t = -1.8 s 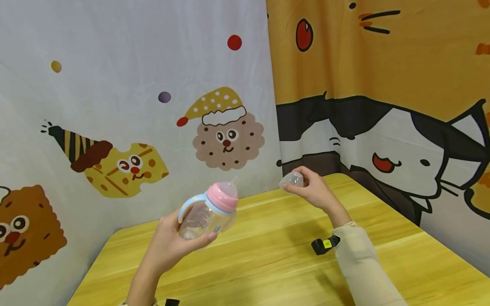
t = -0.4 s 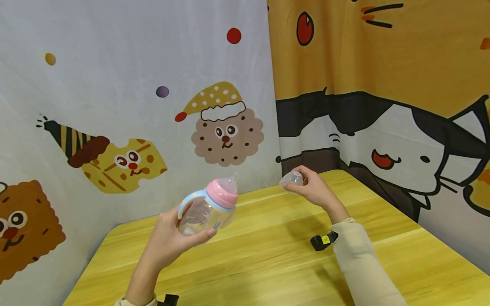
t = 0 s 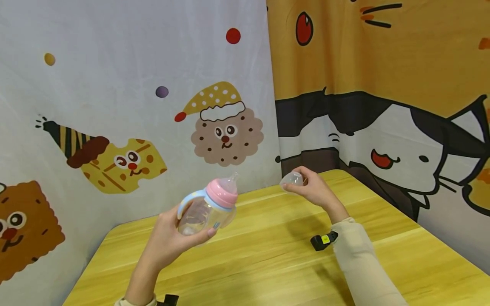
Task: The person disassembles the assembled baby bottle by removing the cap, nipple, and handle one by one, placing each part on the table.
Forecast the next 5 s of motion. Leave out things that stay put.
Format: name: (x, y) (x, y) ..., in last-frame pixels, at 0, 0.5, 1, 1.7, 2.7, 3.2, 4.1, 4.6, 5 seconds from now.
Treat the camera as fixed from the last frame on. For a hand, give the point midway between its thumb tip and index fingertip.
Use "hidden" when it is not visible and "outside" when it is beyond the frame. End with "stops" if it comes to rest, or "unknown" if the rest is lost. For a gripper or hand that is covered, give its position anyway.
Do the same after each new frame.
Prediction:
clear plastic bottle cap: (292, 180) (293, 182) (293, 184) (293, 185) (293, 188) (293, 190) (294, 193) stops
right hand: (289, 182) (290, 183) (291, 185) (291, 186) (291, 188) (291, 190) (291, 192) (292, 194) (292, 197)

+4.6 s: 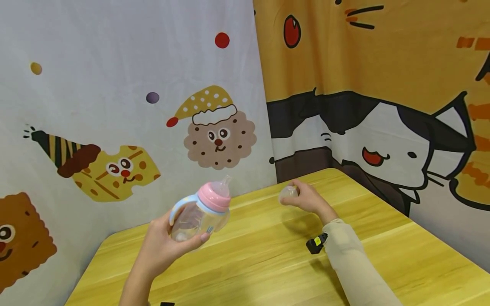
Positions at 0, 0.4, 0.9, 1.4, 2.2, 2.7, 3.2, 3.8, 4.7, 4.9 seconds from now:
clear plastic bottle cap: (289, 195) (288, 197) (288, 200) (288, 203) (290, 206) (291, 207) (291, 208) (291, 210) (291, 212) (295, 210)
right hand: (286, 195) (286, 197) (286, 200) (287, 203) (289, 205) (289, 206) (290, 207) (291, 208) (291, 202) (287, 195)

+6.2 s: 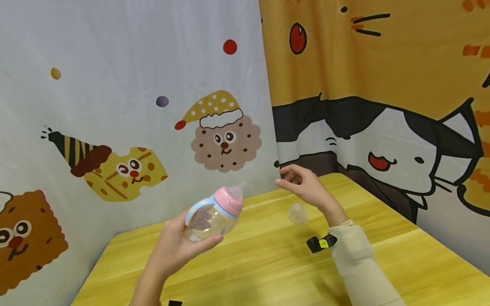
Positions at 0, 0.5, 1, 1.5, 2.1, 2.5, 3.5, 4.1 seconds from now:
clear baby bottle with pink collar and blue handles: (214, 215) (218, 215) (220, 215) (224, 216) (228, 218) (230, 215) (226, 216) (224, 217)
left hand: (218, 225) (220, 226) (223, 225) (226, 226) (229, 226) (228, 226) (223, 228) (223, 230)
right hand: (280, 179) (261, 179) (240, 194) (239, 205) (240, 208) (242, 204) (236, 203) (236, 207)

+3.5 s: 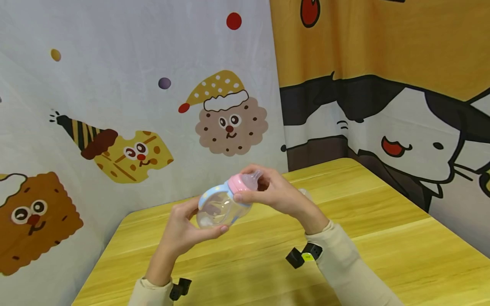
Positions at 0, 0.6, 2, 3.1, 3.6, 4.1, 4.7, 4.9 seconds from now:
clear baby bottle with pink collar and blue handles: (227, 202) (225, 204) (223, 207) (223, 212) (223, 212) (221, 213) stops
right hand: (236, 190) (237, 194) (235, 198) (233, 201) stops

